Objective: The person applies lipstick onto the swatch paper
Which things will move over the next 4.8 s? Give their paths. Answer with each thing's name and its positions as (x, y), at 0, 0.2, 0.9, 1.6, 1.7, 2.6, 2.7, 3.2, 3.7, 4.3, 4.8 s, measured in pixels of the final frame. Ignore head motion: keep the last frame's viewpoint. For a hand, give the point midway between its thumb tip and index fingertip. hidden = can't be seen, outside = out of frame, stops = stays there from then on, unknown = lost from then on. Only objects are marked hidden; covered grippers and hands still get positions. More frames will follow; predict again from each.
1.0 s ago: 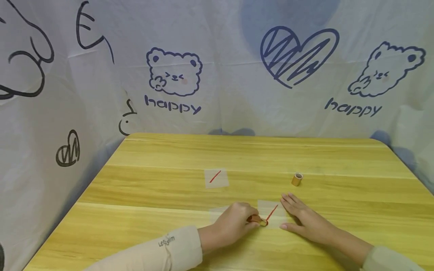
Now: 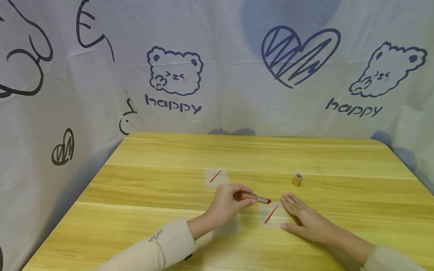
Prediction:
red lipstick in gold tube: (253, 197) (253, 194) (249, 184) (250, 187) (250, 188) (257, 191) (257, 191) (255, 192) (257, 192) stops
left hand: (251, 195) (250, 192) (246, 181) (248, 184) (248, 184) (253, 193) stops
right hand: (275, 208) (276, 205) (261, 193) (258, 189) (258, 189) (257, 183) (257, 183) (254, 181) (252, 181) (253, 183) (253, 184)

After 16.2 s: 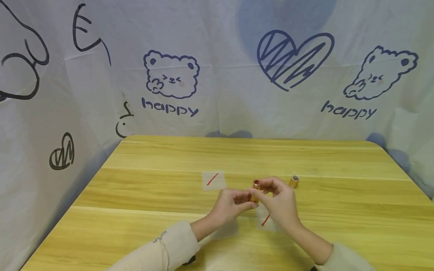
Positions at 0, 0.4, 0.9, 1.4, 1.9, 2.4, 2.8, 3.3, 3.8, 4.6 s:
gold lipstick cap: (294, 181) (294, 181) (294, 181) (294, 181) (294, 181) (294, 181) (295, 180) (294, 181) (294, 183) (283, 174)
right hand: (250, 185) (249, 185) (249, 186) (255, 179) (280, 163) (288, 171) (287, 177) (287, 182) (284, 183) (274, 176)

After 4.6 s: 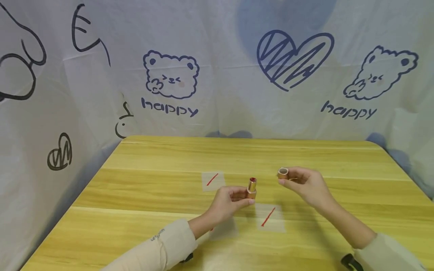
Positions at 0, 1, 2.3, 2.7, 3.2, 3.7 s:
red lipstick in gold tube: (252, 190) (254, 193) (253, 191) (252, 181) (249, 170) hidden
gold lipstick cap: (283, 174) (268, 182) (256, 179) (254, 169) (251, 160) hidden
left hand: (251, 194) (252, 196) (253, 191) (251, 179) (248, 171) unknown
right hand: (274, 177) (260, 180) (249, 175) (249, 166) (246, 158) unknown

